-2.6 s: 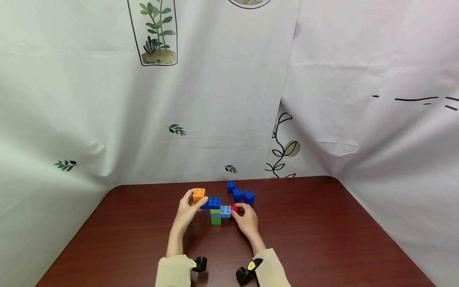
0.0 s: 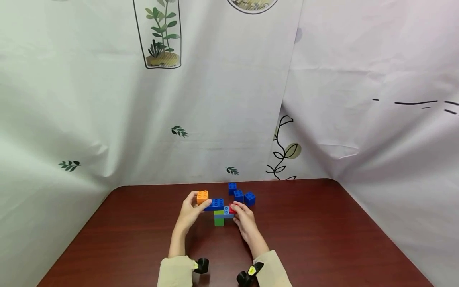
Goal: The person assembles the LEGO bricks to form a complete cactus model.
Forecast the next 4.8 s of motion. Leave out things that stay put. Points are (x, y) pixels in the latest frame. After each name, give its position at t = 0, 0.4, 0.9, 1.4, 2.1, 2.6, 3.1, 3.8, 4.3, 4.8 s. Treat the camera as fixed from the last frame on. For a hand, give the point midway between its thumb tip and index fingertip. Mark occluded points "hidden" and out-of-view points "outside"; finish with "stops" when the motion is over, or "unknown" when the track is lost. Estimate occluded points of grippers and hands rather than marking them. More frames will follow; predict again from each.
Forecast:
right hand: (228, 206) (226, 208) (226, 209) (226, 210) (233, 206) (248, 204) (253, 198) (247, 200) (252, 202) (248, 202)

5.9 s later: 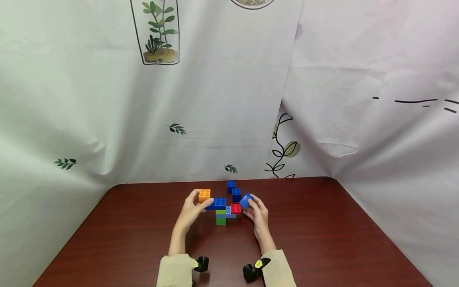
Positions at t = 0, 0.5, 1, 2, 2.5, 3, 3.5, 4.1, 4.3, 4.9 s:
right hand: (247, 199) (249, 197) (246, 195) (238, 197) (239, 200) (237, 199) (239, 200) (238, 200) (241, 201) (245, 196)

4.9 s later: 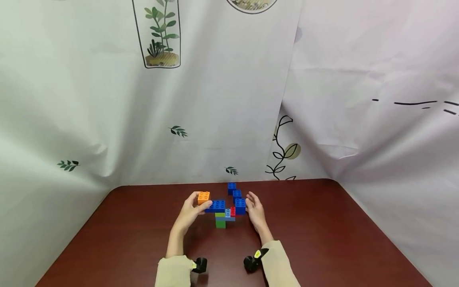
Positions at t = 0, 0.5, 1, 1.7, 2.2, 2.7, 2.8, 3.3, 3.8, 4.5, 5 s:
blue square LEGO brick: (240, 206) (240, 208) (241, 209) (240, 217) (240, 216) (241, 214) (241, 214) (240, 218) hidden hidden hidden
blue square LEGO brick: (237, 194) (237, 194) (236, 198) (238, 205) (241, 202) (243, 190) (242, 188) (229, 196) (224, 201) stops
right hand: (246, 197) (234, 197) (234, 199) (239, 209) (240, 201) (243, 189) (241, 188) (226, 194) (220, 200) (216, 203) (216, 205)

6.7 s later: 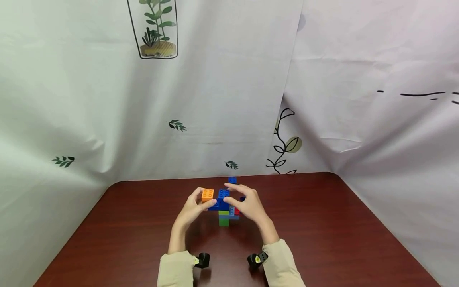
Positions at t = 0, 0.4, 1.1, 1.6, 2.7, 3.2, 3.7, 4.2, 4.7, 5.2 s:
blue square LEGO brick: (242, 199) (245, 206) (242, 206) (242, 206) (242, 206) (247, 207) (247, 211) (246, 214) hidden hidden
blue square LEGO brick: (224, 198) (223, 198) (221, 198) (220, 199) (221, 199) (226, 201) (227, 204) stops
blue square LEGO brick: (233, 181) (233, 181) (233, 181) (232, 182) (240, 178) (237, 183) (230, 190) (229, 193) stops
right hand: (222, 193) (247, 182) (240, 185) (232, 182) (241, 177) (236, 178) (228, 185) (224, 188) stops

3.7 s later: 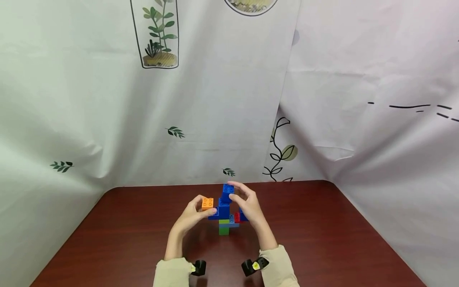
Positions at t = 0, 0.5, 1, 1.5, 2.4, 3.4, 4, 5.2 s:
multicolored LEGO cactus model: (224, 218) (224, 217) (224, 218) (225, 217) (224, 217) (224, 218) (227, 216) (219, 198)
red LEGO brick: (237, 218) (238, 218) (237, 219) (237, 219) (237, 218) (238, 221) (242, 224) (236, 198)
blue square LEGO brick: (244, 216) (243, 219) hidden hidden hidden (244, 221) (248, 219) (239, 189)
blue square LEGO brick: (224, 209) (225, 210) (224, 211) (225, 210) (224, 211) (225, 209) (230, 203) (216, 186)
blue square LEGO brick: (227, 194) (226, 196) (224, 197) (224, 197) (223, 197) (226, 195) (233, 190) (213, 173)
left hand: (209, 208) (209, 208) (209, 209) (210, 208) (210, 210) (210, 206) (214, 203) (199, 192)

